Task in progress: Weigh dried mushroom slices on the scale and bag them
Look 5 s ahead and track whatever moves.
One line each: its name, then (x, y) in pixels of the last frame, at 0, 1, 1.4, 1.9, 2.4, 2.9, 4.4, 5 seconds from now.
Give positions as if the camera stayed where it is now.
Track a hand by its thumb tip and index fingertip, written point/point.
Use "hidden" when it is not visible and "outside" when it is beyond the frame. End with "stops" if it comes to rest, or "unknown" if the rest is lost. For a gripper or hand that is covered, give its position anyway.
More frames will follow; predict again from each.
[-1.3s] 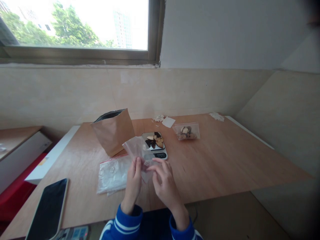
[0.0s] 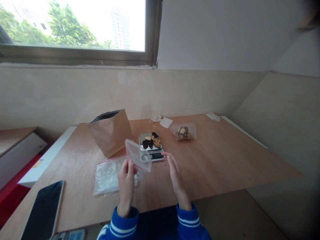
clear zip bag with red seal: (138, 156) (133, 156) (135, 157) (133, 154) (137, 162) (137, 165) (138, 167) (138, 168)
handful of tan and dark mushroom slices: (157, 142) (156, 143) (162, 143) (136, 163) (143, 159) (142, 161) (135, 161) hidden
small bunch of dried mushroom slices: (151, 137) (151, 137) (151, 137) (151, 137) (151, 137) (151, 137) (141, 145) (141, 157)
left hand: (132, 160)/(134, 171) (135, 160)/(135, 168) (136, 160)/(137, 169) (139, 164)/(140, 167) (137, 162)/(139, 165) (136, 162)/(140, 170) (134, 162)/(138, 171) (135, 163)/(139, 173)
right hand: (168, 157)/(163, 155) (154, 146)/(155, 140) (162, 146)/(162, 139) (134, 172)/(134, 158) (142, 160)/(138, 152) (142, 150)/(140, 148) (140, 137)/(135, 140) (137, 150)/(135, 154)

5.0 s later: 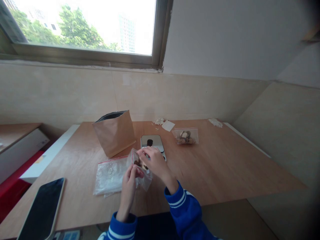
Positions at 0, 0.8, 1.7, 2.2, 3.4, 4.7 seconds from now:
clear zip bag with red seal: (140, 169) (139, 167) (136, 163) (142, 162) (152, 166) (155, 171)
left hand: (137, 164)/(140, 174) (133, 164)/(136, 173) (129, 165)/(132, 172) (132, 163)/(133, 163) (139, 162)/(139, 162) (140, 160)/(142, 161)
right hand: (140, 151)/(137, 155) (153, 143)/(149, 144) (143, 174)/(145, 154) (155, 160)/(151, 153) (172, 153)/(164, 158) (168, 160)/(167, 159)

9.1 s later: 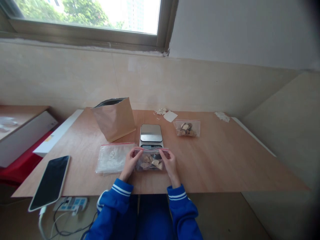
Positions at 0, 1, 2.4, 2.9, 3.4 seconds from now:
right hand: (161, 151)/(159, 150) (160, 151)/(160, 150) (148, 152)/(148, 153) (150, 151)/(152, 154) (156, 150)/(155, 154)

